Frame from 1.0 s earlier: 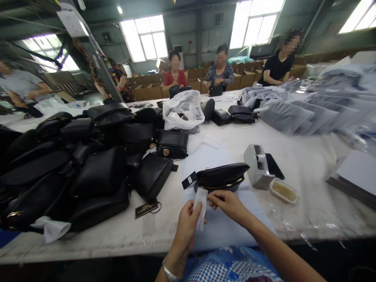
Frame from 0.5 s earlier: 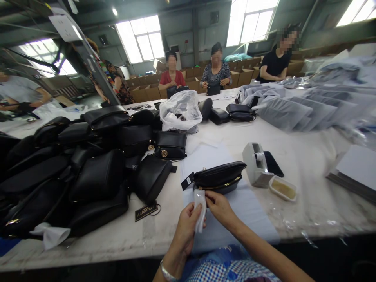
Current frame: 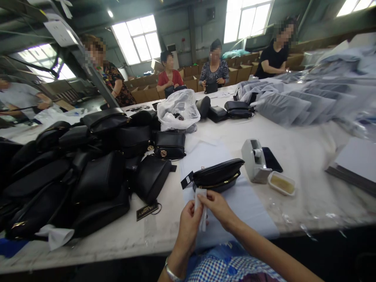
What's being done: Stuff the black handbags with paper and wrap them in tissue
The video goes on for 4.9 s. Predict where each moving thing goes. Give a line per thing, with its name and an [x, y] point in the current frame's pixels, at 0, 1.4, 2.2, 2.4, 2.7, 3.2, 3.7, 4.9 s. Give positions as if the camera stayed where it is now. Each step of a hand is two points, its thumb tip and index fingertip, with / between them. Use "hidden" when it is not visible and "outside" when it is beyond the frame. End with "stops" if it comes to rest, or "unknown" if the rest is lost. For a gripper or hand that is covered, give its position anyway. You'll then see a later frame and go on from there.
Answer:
small folded white tissue: [201, 208] [200, 204] [200, 202] [199, 203] [200, 203] [199, 205] [201, 205] [195, 196]
left hand: [203, 201]/[204, 205] [203, 212]/[202, 212] [203, 211]/[201, 210] [203, 211]/[202, 210] [201, 211]/[203, 209] [199, 212]/[203, 210] [202, 212]/[195, 200] [200, 200]/[181, 179]
right hand: [200, 193]/[197, 198] [267, 167]/[266, 162] [264, 177]/[263, 180] [259, 183]/[258, 184] [220, 213]/[217, 216] [206, 212]/[203, 218] [205, 210]/[196, 204] [230, 169]/[224, 149]

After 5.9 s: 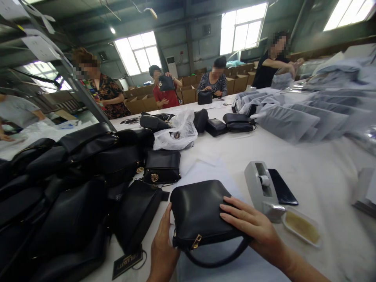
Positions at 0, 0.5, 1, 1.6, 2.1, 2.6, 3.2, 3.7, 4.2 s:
black handbag: [204, 213] [209, 214] [212, 213] [212, 213] hidden hidden [216, 221] [217, 216] hidden
large white tissue sheet: [217, 255] [217, 255] [217, 255] [217, 255] [204, 181] [197, 181] [216, 207] [211, 204] [223, 219]
small folded white tissue: [172, 233] [170, 240] [168, 246] [168, 246] hidden hidden hidden hidden hidden
left hand: [175, 229]/[166, 204] [191, 252]/[188, 219] [201, 237]/[208, 214] [198, 245]/[207, 216] unknown
right hand: [240, 224]/[225, 216] [245, 243]/[224, 231] [302, 230]/[300, 223] [205, 168]/[201, 166] [202, 170]/[201, 170] [208, 173]/[205, 173] [224, 189]/[213, 184] [231, 206]/[218, 201] [215, 242]/[202, 224]

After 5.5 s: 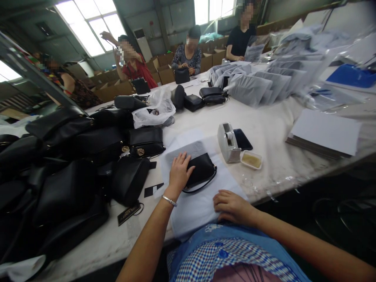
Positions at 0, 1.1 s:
large white tissue sheet: [199, 188] [191, 170]
left hand: [193, 167]/[191, 156] [182, 166]/[187, 163]
right hand: [218, 220]/[215, 214] [193, 162]/[193, 156]

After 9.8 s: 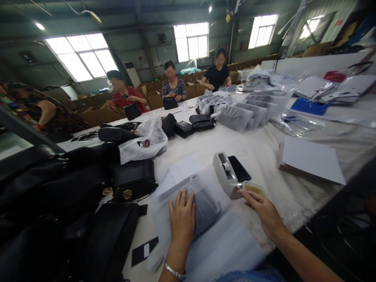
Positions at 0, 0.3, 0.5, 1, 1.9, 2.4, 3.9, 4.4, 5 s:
black handbag: [194, 207] [193, 207] [194, 206] [195, 211] [186, 198] [186, 194] [171, 184] [195, 135] [247, 127]
large white tissue sheet: [192, 207] [191, 207] [192, 206] [194, 212] [186, 196] [185, 193] [171, 183] [192, 136] [247, 127]
left hand: [191, 204]/[193, 194] [191, 205]/[193, 194] [190, 204]/[193, 193] [189, 203]/[190, 190] [168, 200]/[163, 185] [167, 202]/[163, 186] unknown

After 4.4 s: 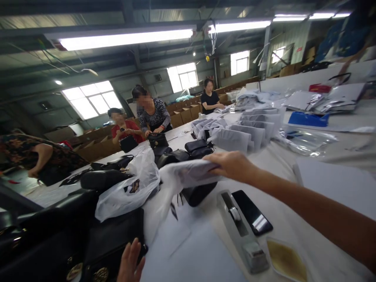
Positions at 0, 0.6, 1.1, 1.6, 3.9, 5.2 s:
black handbag: [189, 172] [249, 151] stops
large white tissue sheet: [185, 175] [250, 151] stops
black handbag with tassel: [199, 193] [199, 193] [190, 183] outside hidden hidden
right hand: [211, 171]/[205, 159] [222, 152]/[220, 146] [199, 173]/[197, 169] [220, 266]/[213, 231] outside/[235, 281] outside

